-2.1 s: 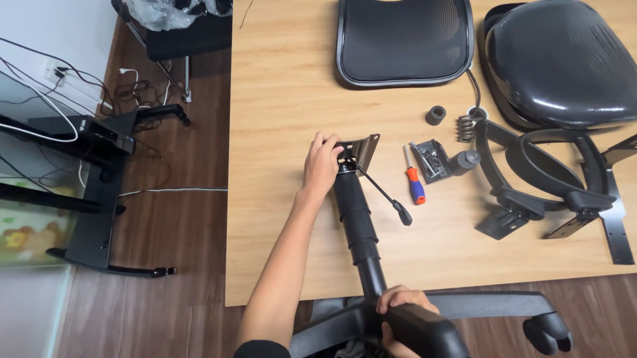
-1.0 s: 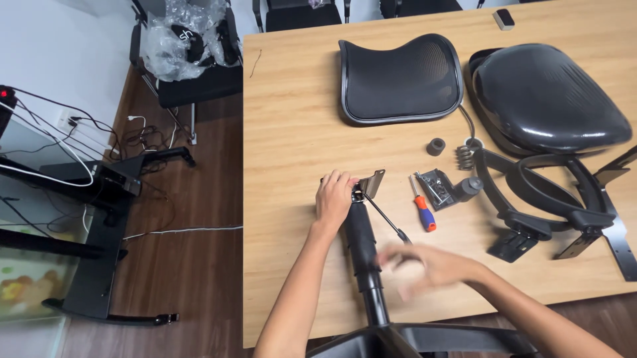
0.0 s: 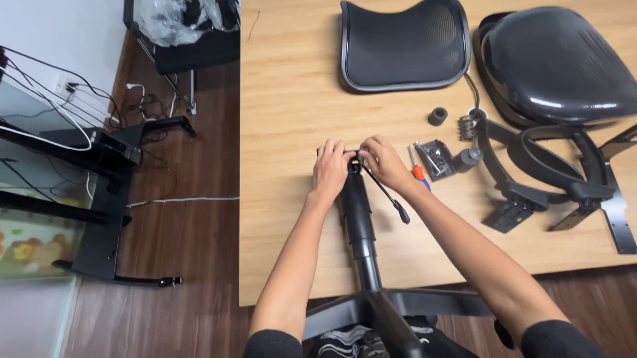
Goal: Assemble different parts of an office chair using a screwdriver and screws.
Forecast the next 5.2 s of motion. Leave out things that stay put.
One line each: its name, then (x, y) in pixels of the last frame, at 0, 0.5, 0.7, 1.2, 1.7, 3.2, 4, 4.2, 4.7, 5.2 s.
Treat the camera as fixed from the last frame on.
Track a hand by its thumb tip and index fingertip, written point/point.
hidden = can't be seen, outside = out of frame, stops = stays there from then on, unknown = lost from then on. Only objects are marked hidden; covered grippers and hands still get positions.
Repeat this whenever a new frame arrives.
black chair base with gas column and seat plate: (361, 237) (361, 235) (359, 236) (361, 235) (372, 228) (383, 201) (397, 199) stops
black L-shaped metal backrest bracket: (609, 179) (609, 179) (609, 179) (609, 179) (609, 179) (609, 179) (609, 179) (609, 179) (629, 165) (613, 171)
left hand: (353, 152)/(345, 148) (354, 154)/(345, 152) (346, 159)/(337, 143) (354, 196)/(366, 213) (371, 191)/(378, 209) (369, 116)/(363, 107) (424, 111)/(421, 96) (467, 113)/(464, 107) (551, 145)/(550, 136) (555, 159)/(551, 153)
right hand: (361, 152)/(363, 149) (361, 155)/(360, 151) (360, 154)/(359, 151) (359, 152)/(360, 151) (377, 132)/(379, 134) (385, 115)/(382, 107) (422, 110)/(419, 101) (445, 116)/(444, 101) (599, 127)/(609, 119) (620, 137)/outside

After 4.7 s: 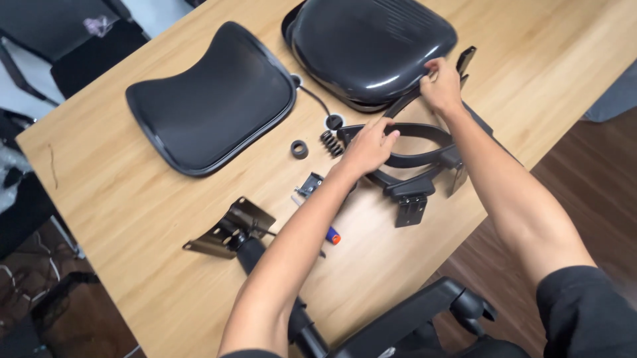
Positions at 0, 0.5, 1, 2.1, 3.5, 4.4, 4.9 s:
black L-shaped metal backrest bracket: (466, 94) (461, 98) (457, 98) (381, 77) (159, 215) (211, 163) (213, 167)
left hand: (396, 134)/(391, 121) (407, 144)/(402, 134) (397, 139)/(394, 132) (348, 126)/(340, 110) (138, 198)/(109, 178) (207, 182)/(192, 163) (239, 182)/(216, 161)
right hand: (426, 77)/(428, 65) (447, 69)/(460, 53) (450, 81)/(468, 70) (382, 80)/(385, 48) (266, 243)/(236, 211) (216, 148)/(208, 154) (214, 148)/(202, 151)

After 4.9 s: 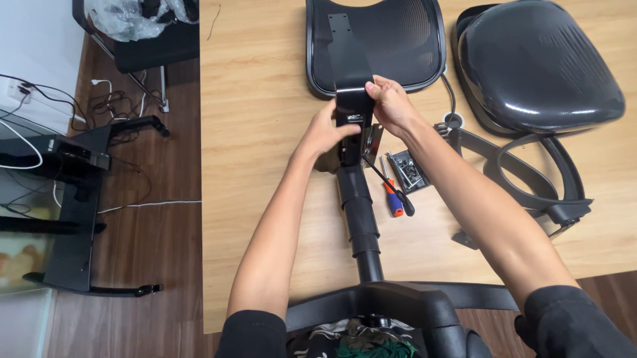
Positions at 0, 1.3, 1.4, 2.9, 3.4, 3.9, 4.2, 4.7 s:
long silver bolt: hidden hidden hidden (398, 152) (375, 149) stops
left hand: (357, 125)/(351, 96) (356, 127)/(350, 88) (356, 127)/(350, 88) (359, 133)/(356, 91) (361, 134)/(364, 94) (361, 130)/(355, 86) stops
right hand: (366, 82)/(354, 80) (417, 146)/(416, 149) (419, 159)/(416, 162) (405, 161)/(396, 156) (375, 150)/(374, 146) (375, 147)/(370, 147) (375, 147)/(374, 145) (376, 151)/(373, 151)

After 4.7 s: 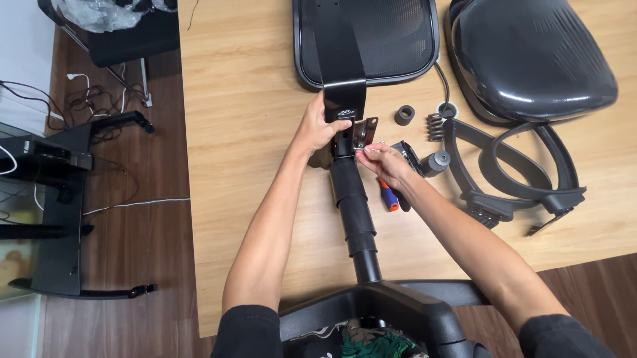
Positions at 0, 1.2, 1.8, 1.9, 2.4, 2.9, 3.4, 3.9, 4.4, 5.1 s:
black L-shaped metal backrest bracket: (344, 92) (346, 94) (353, 95) (353, 97) (354, 96) (364, 98) (349, 98) stops
left hand: (351, 127)/(345, 84) (351, 128)/(346, 88) (355, 130)/(351, 90) (355, 130)/(352, 90) (356, 131)/(352, 89) (361, 133)/(358, 89) (353, 132)/(347, 94) stops
right hand: (367, 147)/(364, 148) (359, 143)/(359, 149) (363, 148)/(361, 150) (362, 149)/(360, 151) (362, 149)/(360, 153) (358, 152)/(357, 157) (359, 148)/(360, 160) (362, 152)/(360, 154) (359, 152)/(356, 153) (357, 153)/(360, 158)

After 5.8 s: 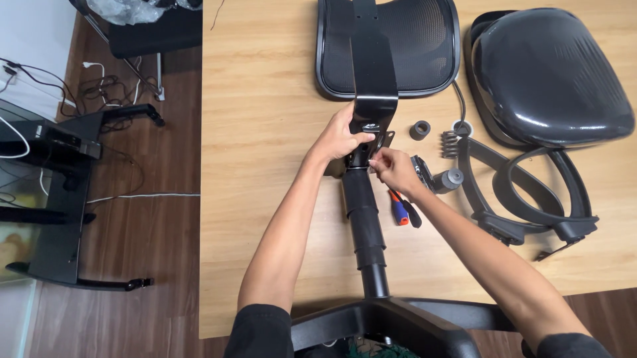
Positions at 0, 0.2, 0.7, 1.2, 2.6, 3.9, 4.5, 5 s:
left hand: (372, 141)/(371, 96) (375, 138)/(373, 95) (382, 130)/(383, 95) (371, 127)/(373, 96) (356, 161)/(345, 165) (352, 169)/(347, 163) (353, 168)/(350, 164) (347, 165)/(348, 160)
right hand: (371, 164)/(374, 168) (372, 164)/(376, 162) (371, 164)/(374, 169) (374, 164)/(377, 169) (405, 153)/(399, 154) (426, 179)/(425, 179) (432, 185)/(431, 189) (426, 194)/(427, 190)

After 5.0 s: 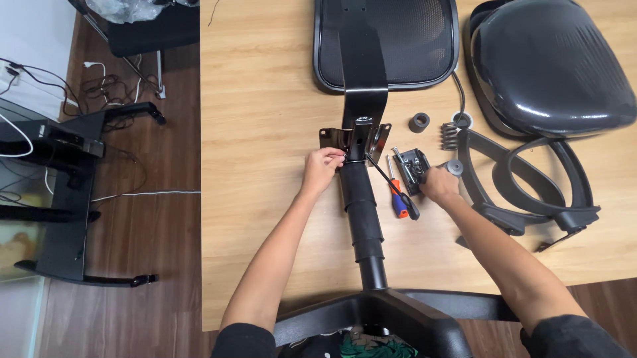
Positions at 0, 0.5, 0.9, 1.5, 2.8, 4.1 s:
right hand: (423, 186)/(425, 183) (423, 187)/(429, 182) (385, 166)/(388, 160) (350, 162)/(349, 158) (348, 160)/(342, 158) (371, 179)/(370, 176)

